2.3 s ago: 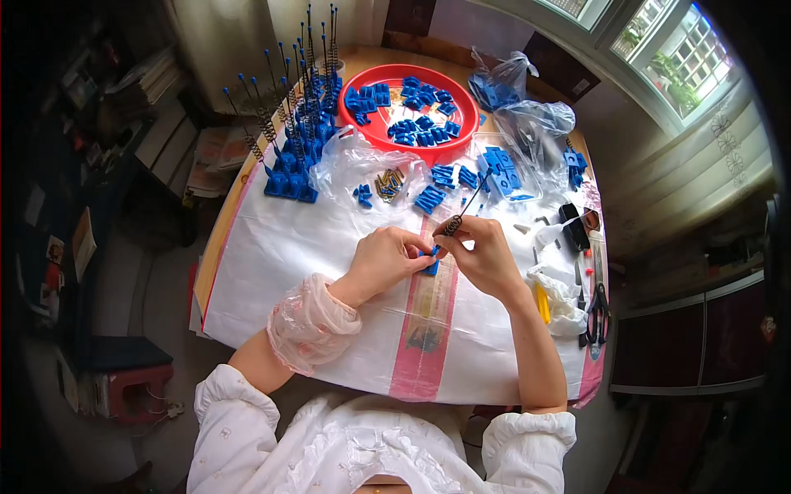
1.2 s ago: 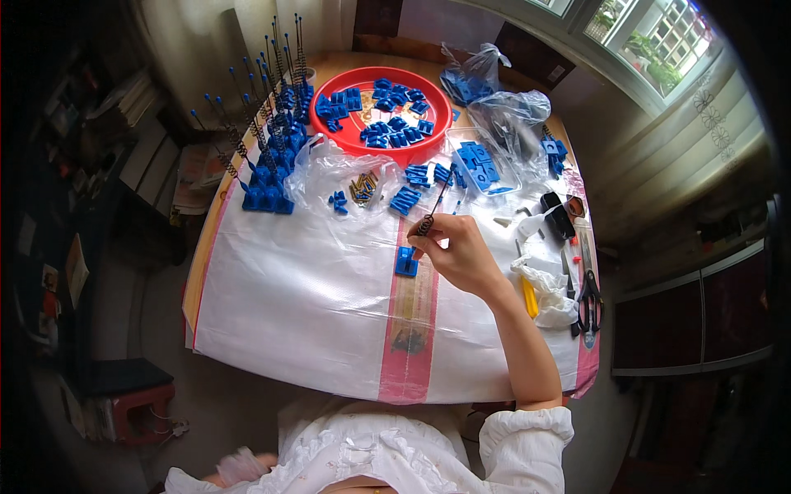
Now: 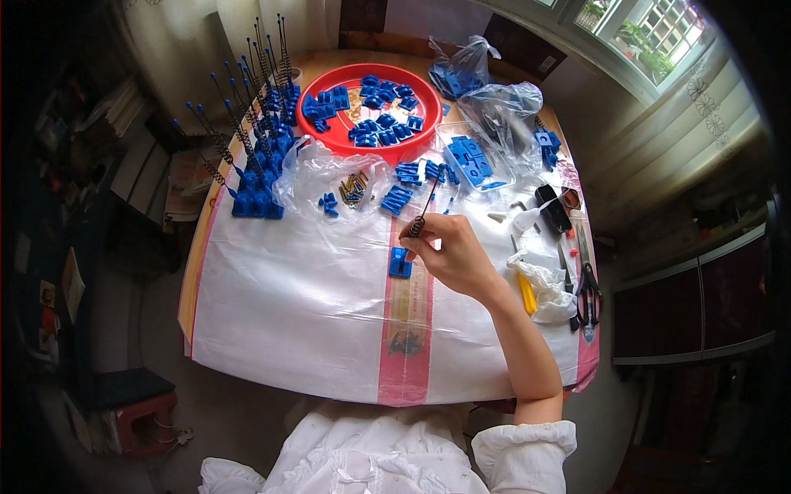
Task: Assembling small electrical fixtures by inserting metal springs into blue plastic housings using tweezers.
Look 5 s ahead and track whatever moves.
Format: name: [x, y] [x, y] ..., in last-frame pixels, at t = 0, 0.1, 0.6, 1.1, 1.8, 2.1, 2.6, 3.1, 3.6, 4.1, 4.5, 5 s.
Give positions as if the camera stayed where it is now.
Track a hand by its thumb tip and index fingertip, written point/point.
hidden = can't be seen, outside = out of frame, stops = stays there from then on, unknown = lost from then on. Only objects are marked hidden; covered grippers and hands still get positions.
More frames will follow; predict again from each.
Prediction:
left hand: [298, 431]/[293, 435] [298, 432]/[293, 435] [300, 447]/[301, 436] unknown
right hand: [407, 241]/[408, 240] [408, 241]/[409, 240] [413, 240]/[414, 240] [410, 240]/[410, 240] [408, 238]/[408, 237] [409, 238]/[409, 237] [407, 241]/[407, 237] [408, 238]/[403, 227] [407, 241]/[401, 228] [406, 238]/[405, 233] [405, 242]/[404, 229] [410, 246]/[412, 222]

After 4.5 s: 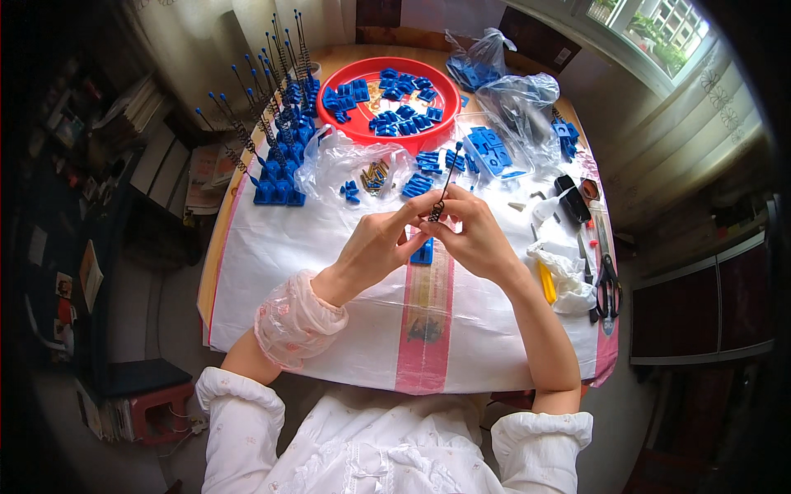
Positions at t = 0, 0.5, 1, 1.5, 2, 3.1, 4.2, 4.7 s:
small white glue bottle: [543, 211] [543, 211] [543, 211] [547, 208] [571, 209] [562, 249] [532, 220] [527, 213]
right hand: [425, 228]/[424, 215] [430, 232]/[432, 209] [571, 206]/[570, 193] [541, 209]/[557, 203] [561, 210]/[569, 208] [573, 234]/[559, 239] [532, 215]/[528, 224] [530, 205]/[524, 216]

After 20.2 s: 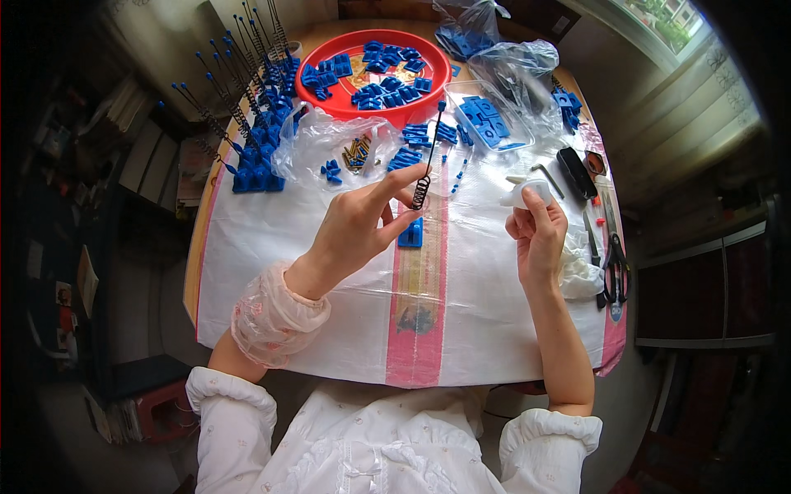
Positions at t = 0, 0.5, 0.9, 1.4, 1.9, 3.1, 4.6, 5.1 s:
small white glue bottle: [532, 193] [532, 193] [535, 194] [571, 198] [548, 164] [480, 131] [468, 133] [468, 133]

